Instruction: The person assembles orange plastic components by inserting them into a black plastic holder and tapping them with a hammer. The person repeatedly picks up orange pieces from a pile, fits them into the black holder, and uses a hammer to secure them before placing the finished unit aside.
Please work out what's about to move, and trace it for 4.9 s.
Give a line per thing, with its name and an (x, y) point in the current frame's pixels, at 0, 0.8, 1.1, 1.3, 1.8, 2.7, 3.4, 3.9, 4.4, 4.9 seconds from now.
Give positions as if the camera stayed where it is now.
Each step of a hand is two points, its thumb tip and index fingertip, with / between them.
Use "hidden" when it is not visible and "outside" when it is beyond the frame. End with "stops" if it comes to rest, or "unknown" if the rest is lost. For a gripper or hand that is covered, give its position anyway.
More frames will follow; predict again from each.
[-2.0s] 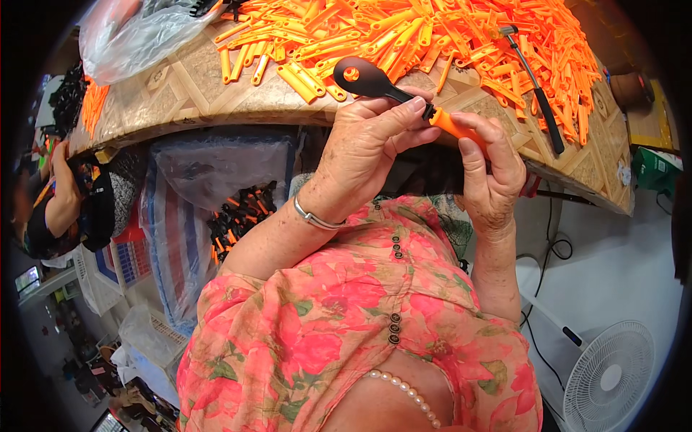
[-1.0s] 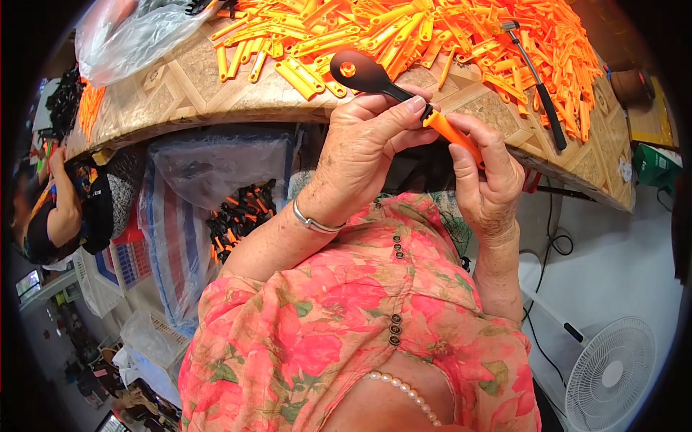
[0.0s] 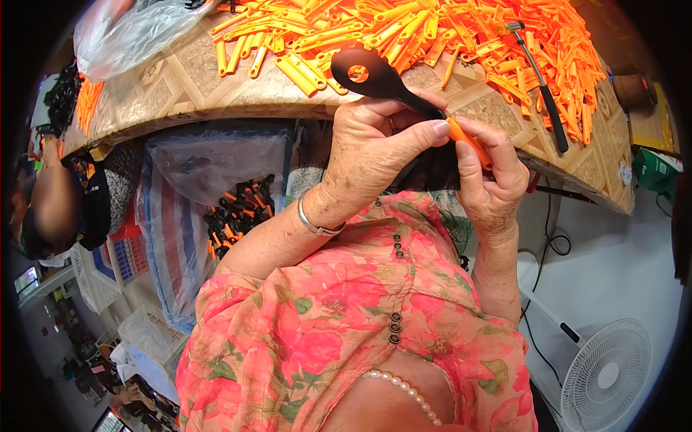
black plastic pasta spoon: (382, 81) (390, 99) (393, 94) (402, 111) (389, 195) (407, 168) (412, 165) stops
orange plastic handle half: (468, 141) (467, 154) (457, 150) (462, 161) (457, 191) (435, 102) (435, 97) (435, 94) stops
small hammer with black grip: (543, 85) (543, 85) (543, 85) (543, 85) (543, 85) (538, 80) (539, 104) (490, 149) (480, 158) (492, 156)
left hand: (443, 129)/(441, 105) (448, 150)/(446, 126) (445, 152)/(448, 129) (445, 163)/(460, 132) (407, 158)/(427, 196) (422, 137)/(437, 137) (426, 131)/(440, 134) (427, 128)/(441, 135) stops
right hand: (457, 140)/(460, 122) (449, 145)/(455, 147) (445, 146)/(452, 156) (463, 160)/(469, 171) (458, 190)/(466, 193) (531, 90)/(532, 72) (532, 121)/(532, 89) (495, 158)/(484, 121) (484, 172)/(470, 137) (493, 166)/(485, 128)

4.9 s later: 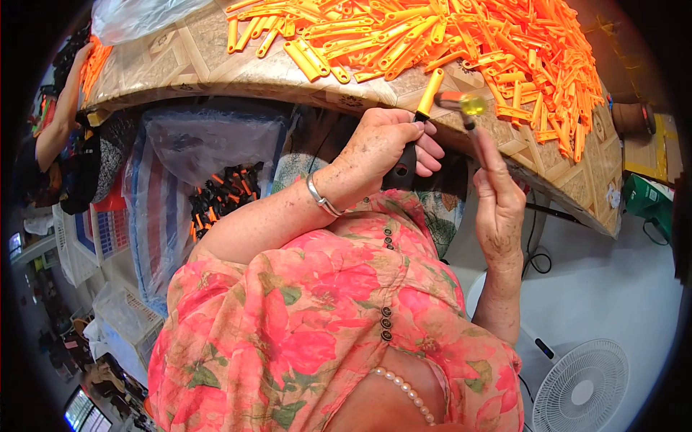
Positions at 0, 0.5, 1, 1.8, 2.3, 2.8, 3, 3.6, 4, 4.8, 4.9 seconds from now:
black plastic pasta spoon: (405, 160) (402, 163) (400, 163) (432, 108) (373, 73) (349, 73) (337, 72) (350, 72) (353, 73) stops
orange plastic handle half: (430, 92) (432, 96) (450, 100) (481, 123) (453, 115) (437, 110) (422, 107) (434, 111) (433, 116) stops
small hammer with black grip: (482, 158) (532, 127) (555, 94) stops
orange plastic handle half: hidden hidden hidden hidden hidden hidden (469, 6) (503, 60) (470, 100) (461, 85) (464, 99)
left hand: (422, 122)/(434, 132) (423, 125)/(436, 135) (427, 134)/(436, 127) (453, 136)/(468, 113) (421, 90)/(437, 82) (395, 87)/(411, 80) (381, 83)/(397, 78) (394, 85)/(409, 83) unknown
right hand: (482, 168)/(478, 130) (529, 135)/(536, 103) (555, 97)/(556, 76) (498, 124)/(494, 113) (471, 117)/(462, 105) (492, 17)/(494, 15) (466, 9)/(475, 10) (503, 66)/(497, 53) (468, 103)/(466, 101) (464, 92)/(463, 77) (464, 106)/(460, 80)

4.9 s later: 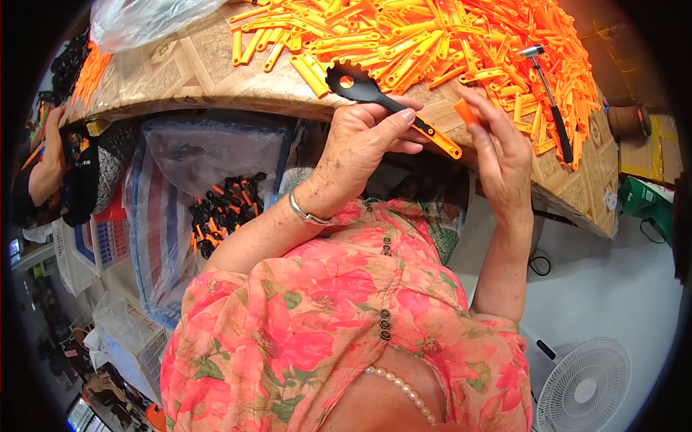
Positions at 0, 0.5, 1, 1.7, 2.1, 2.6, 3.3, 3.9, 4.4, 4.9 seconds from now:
black plastic pasta spoon: (365, 89) (382, 96) (384, 100) (385, 101) (383, 103) (385, 108) (388, 189) (395, 183) (401, 180) (407, 179)
orange plastic handle half: (438, 137) (444, 140) hidden hidden (453, 154) (453, 159) (470, 192) (437, 144) (440, 119) (442, 116)
orange plastic handle half: (468, 116) (462, 142) (449, 141) (445, 142) (454, 151) (454, 156) (471, 187) (437, 143) (439, 118) (441, 115)
left hand: (411, 111)/(421, 107) (423, 117)/(434, 113) (424, 123)/(436, 116) (433, 139)/(440, 122) (430, 149)/(438, 128) (431, 153)/(441, 134) (434, 176)/(456, 140) (425, 157)/(438, 166) (424, 147)/(434, 155) (427, 144)/(436, 152)
right hand: (469, 122)/(465, 97) (462, 148)/(464, 128) (449, 147)/(453, 129) (445, 149)/(449, 131) (446, 156)/(445, 140) (442, 160)/(443, 147) (462, 176)/(472, 167) (466, 141)/(456, 120) (546, 102)/(551, 90) (546, 106)/(552, 99)

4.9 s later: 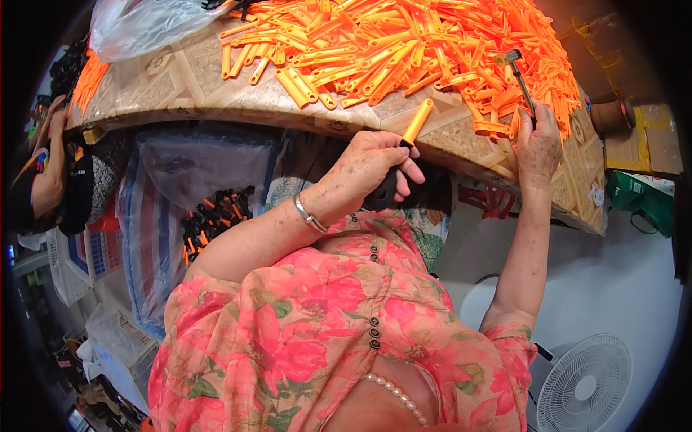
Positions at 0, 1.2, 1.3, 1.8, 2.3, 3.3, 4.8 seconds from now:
black plastic pasta spoon: (387, 184) (388, 183) (387, 184) (385, 176) (331, 183) hidden hidden
orange plastic handle half: (418, 122) (419, 113) (416, 113) (413, 117) (378, 113) hidden hidden
small hammer with black grip: (531, 106) (452, 173) (451, 172) (471, 158) (469, 153) (577, 179) (569, 159)
orange plastic handle half: (417, 121) (417, 112) (416, 112) (412, 116) (376, 112) hidden hidden
left hand: (405, 149)/(415, 157) (407, 144)/(416, 154) (406, 144)/(416, 154) (401, 139)/(417, 147) (347, 140)/(371, 144) (277, 11)/outside (374, 110)/(382, 97)
right hand: (523, 106)/(529, 100) (458, 178)/(450, 142) (452, 178)/(443, 142) (467, 169)/(467, 135) (474, 165)/(475, 135) (571, 179)/(589, 169) (486, 69)/(491, 66)

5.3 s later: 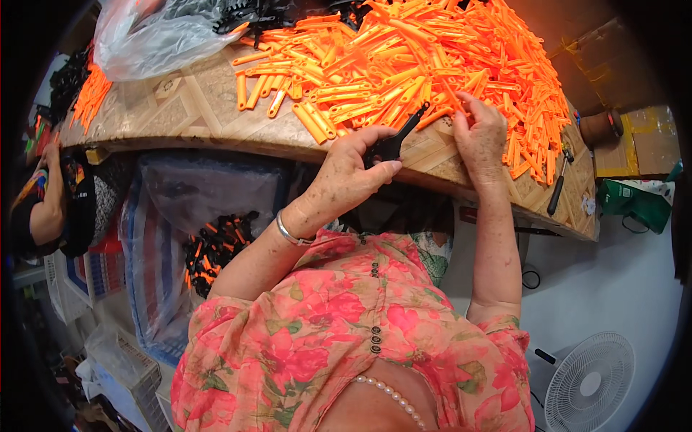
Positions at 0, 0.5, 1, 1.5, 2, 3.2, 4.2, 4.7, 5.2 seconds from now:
black plastic pasta spoon: (394, 141) (400, 145) (398, 132) (394, 147) (420, 124) (386, 140) (382, 155) (373, 167) (369, 235)
orange plastic handle half: (456, 102) (471, 141) (446, 150) (473, 130) (480, 154) (443, 187) (436, 202) (425, 189) (432, 210)
left hand: (399, 167)/(399, 138) (398, 152)/(407, 128) (408, 140)/(410, 123) (400, 163)/(405, 138) (401, 143)/(381, 113) (414, 165)/(417, 158) (421, 198)/(422, 181) (411, 193)/(416, 177) (404, 219)/(418, 221)
right hand: (459, 110)/(460, 96) (470, 153)/(471, 136) (453, 153)/(447, 138) (471, 144)/(470, 131) (471, 148)/(462, 142) (429, 178)/(438, 171) (421, 191)/(428, 192) (418, 189)/(424, 183) (423, 224)/(423, 206)

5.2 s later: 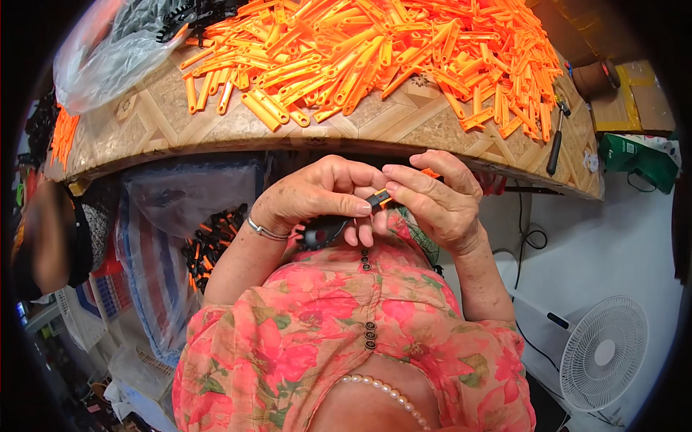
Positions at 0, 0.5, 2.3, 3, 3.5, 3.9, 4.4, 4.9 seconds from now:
black plastic pasta spoon: (337, 222) (356, 187) (363, 191) (367, 194) stops
orange plastic handle half: (407, 185) (385, 122) (390, 129) stops
left hand: (373, 200)/(392, 198) (377, 152)/(387, 150) (384, 159)/(395, 153) unknown
right hand: (399, 201)/(394, 181) (458, 105)/(459, 84) (470, 87)/(450, 63) (481, 85)/(479, 68) (472, 127)/(476, 110) (437, 92)/(437, 69) (457, 102)/(460, 83) (425, 86)/(447, 74)

